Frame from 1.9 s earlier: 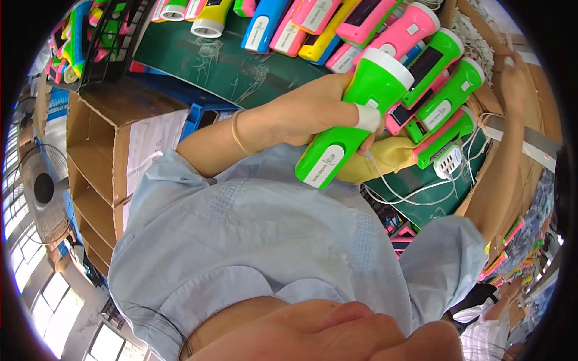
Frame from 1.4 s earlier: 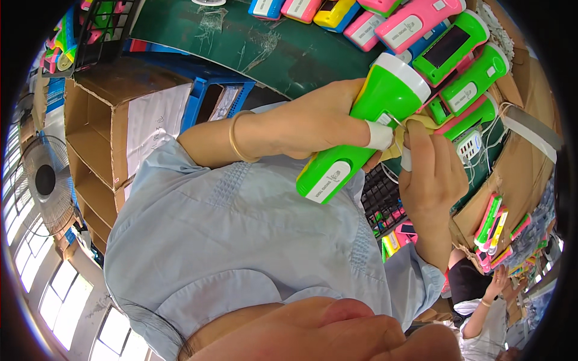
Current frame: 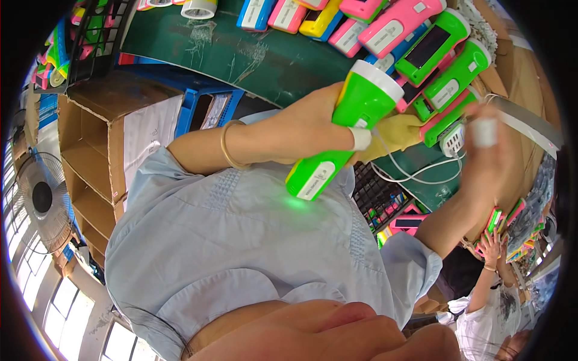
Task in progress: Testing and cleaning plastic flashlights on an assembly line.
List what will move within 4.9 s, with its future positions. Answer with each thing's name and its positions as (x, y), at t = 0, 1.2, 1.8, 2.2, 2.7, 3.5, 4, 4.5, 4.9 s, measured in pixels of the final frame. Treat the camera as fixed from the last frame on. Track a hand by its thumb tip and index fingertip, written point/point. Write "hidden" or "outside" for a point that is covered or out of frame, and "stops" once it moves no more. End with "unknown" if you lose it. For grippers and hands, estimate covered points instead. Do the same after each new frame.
green and yellow flashlight: (345, 131) (347, 90) (338, 44) outside outside (396, 62) (386, 55) (383, 60) (381, 71)
white USB charging cable: (399, 170) (399, 170) (399, 170) (399, 170) (394, 156) (401, 190) (427, 164) (433, 174) (423, 129)
left hand: (373, 142)/(378, 120) (371, 76)/(378, 75) (357, 33)/(362, 39) unknown
right hand: (481, 117)/(474, 99) (501, 86)/(505, 76) (499, 23)/(494, 18) (511, 93)/(503, 81) (385, 137)/(388, 130) (428, 109)/(423, 91) (342, 164)/(336, 157) (391, 118)/(396, 101) (415, 119)/(406, 119)

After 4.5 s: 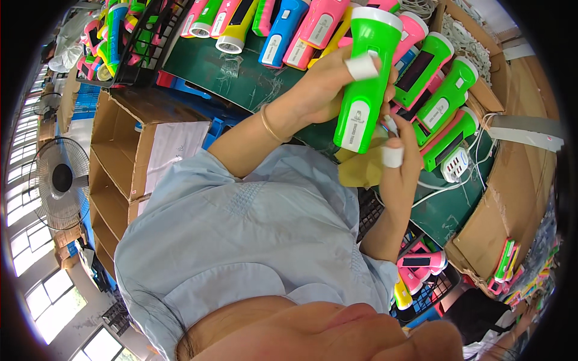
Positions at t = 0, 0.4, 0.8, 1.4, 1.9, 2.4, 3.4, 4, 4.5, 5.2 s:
green and yellow flashlight: (367, 79) (372, 94) (377, 94) (349, 21) hidden hidden hidden hidden hidden hidden
green and yellow flashlight: outside outside outside outside outside outside (385, 159) (374, 118) (376, 116) (388, 65)
white USB charging cable: (429, 186) (413, 142) (401, 107) hidden hidden hidden hidden (399, 152) (400, 133) (399, 98)
left hand: (374, 51)/(394, 64) (393, 104)/(386, 64) (389, 119)/(384, 67) (359, 40)/outside (104, 17)/(104, 12) outside (352, 164)/(384, 155) (391, 89)/(398, 122) (396, 96)/(402, 106) (398, 35)/(411, 47)
right hand: (382, 134)/(389, 122) (406, 134)/(398, 136) (397, 109)/(396, 111) (460, 131)/(449, 133) (461, 119)/(450, 118) (444, 138)/(439, 115) (423, 128)/(421, 120) (386, 156)/(386, 147) (398, 157)/(396, 143) (403, 103)/(410, 98)

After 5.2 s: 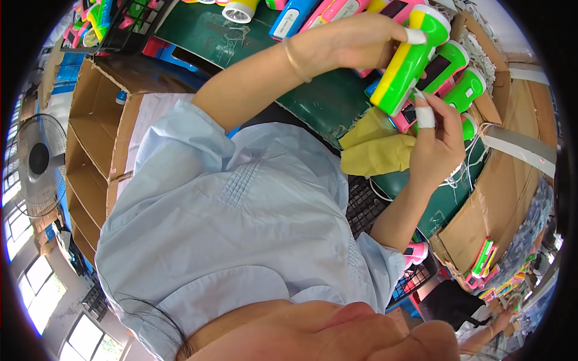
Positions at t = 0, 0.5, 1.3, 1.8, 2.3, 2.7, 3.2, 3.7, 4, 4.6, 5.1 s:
green and yellow flashlight: (408, 61) (394, 69) (394, 78) (391, 83) (396, 83) (392, 81) hidden hidden hidden hidden hidden
blue and pink flashlight: outside outside outside outside outside outside outside outside outside (427, 166) (385, 107)
white USB charging cable: (421, 97) (430, 156) (424, 130) (420, 97) (413, 97) hidden hidden hidden hidden (398, 202) (391, 199)
left hand: (426, 37)/(432, 49) (390, 9)/(424, 46) (417, 97)/(403, 61) (406, 111)/(401, 62) (399, 107)/(388, 62) (399, 105)/(396, 55) unknown
right hand: (419, 102)/(426, 98) (356, 152)/(359, 134) (421, 131)/(409, 128) (418, 101)/(412, 107) (414, 96)/(412, 101) (418, 96)/(413, 97) (471, 151)/(457, 147) (446, 137)/(451, 112) (451, 138)/(447, 121) (459, 135)/(460, 122) (404, 140)/(406, 127)

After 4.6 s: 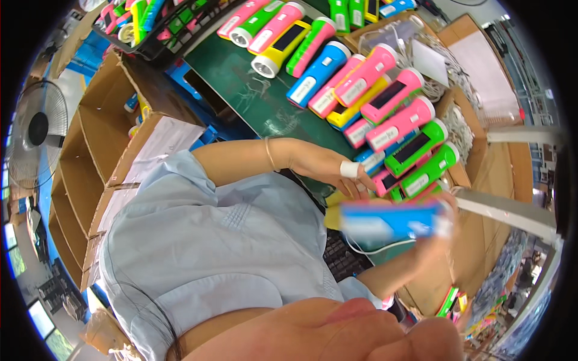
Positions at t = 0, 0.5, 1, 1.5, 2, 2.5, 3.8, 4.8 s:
blue and pink flashlight: (396, 221) (367, 172) (390, 149) (387, 136) (388, 150) (387, 149) (372, 156) (381, 159)
white USB charging cable: (370, 250) (364, 248) (359, 246) (352, 242) (388, 187) (362, 242) (391, 193) hidden
left hand: (359, 180)/(373, 193) (394, 151)/(394, 174) (405, 150)/(405, 129) (408, 115)/(411, 127) (406, 126)/(415, 132) (407, 134)/(404, 138) (391, 171)/(391, 142) (377, 183)/(379, 146)
right hand: (425, 196)/(427, 185) (379, 199)/(382, 189) (404, 202)/(400, 188) (392, 171)/(399, 166) (376, 188)/(386, 178) (392, 185)/(398, 174) (391, 197)/(382, 196) (386, 182)/(383, 182)

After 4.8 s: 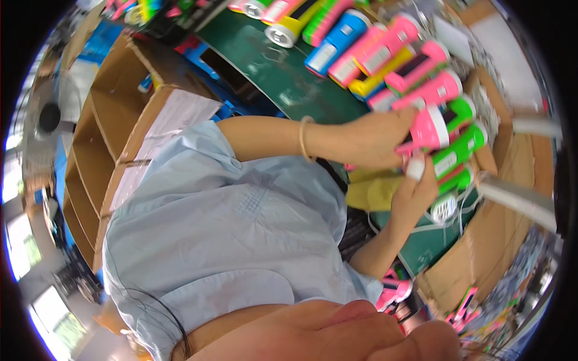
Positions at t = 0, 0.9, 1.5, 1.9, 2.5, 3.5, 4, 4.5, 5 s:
pink and yellow flashlight: hidden outside outside outside outside (425, 44) (418, 138) (375, 165) (399, 150)
white USB charging cable: hidden hidden hidden hidden hidden hidden (491, 164) (383, 225) (384, 231)
right hand: (416, 160)/(412, 161) (456, 188)/(452, 186) (450, 187)/(440, 182) (454, 197)/(446, 196) (449, 202)/(444, 192) (478, 162)/(455, 130) (432, 157)/(472, 154) (429, 164)/(433, 154) (433, 215)/(431, 200)

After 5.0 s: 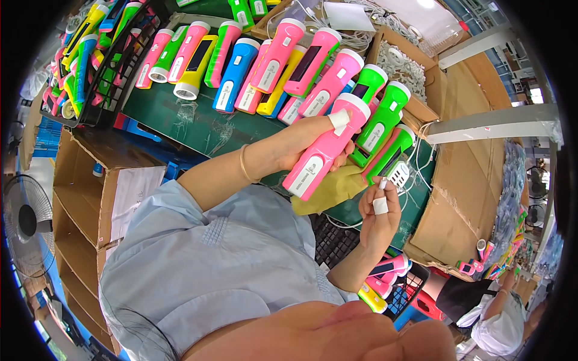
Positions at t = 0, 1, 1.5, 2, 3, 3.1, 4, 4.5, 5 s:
pink and yellow flashlight: (326, 146) (271, 134) (83, 195) (125, 184) (125, 184) (125, 184) hidden hidden hidden
green and yellow flashlight: (243, 8) (243, 8) (243, 8) (243, 8) (243, 8) (243, 8) (243, 8) (235, 4) outside
left hand: (347, 122)/(351, 136) (284, 137)/(281, 125) (74, 158)/(64, 155) (95, 149)/(92, 152) (104, 144)/(108, 148) (104, 146)/(107, 148) (71, 116)/(67, 116) (255, 12)/(252, 8) (267, 6)/outside
right hand: (381, 191)/(375, 177) (346, 174)/(343, 168) (351, 169)/(348, 162) (355, 175)/(350, 172) (345, 161)/(345, 162) (348, 165)/(348, 165) (353, 170)/(348, 168) (348, 185)/(342, 176) (373, 167)/(373, 156)

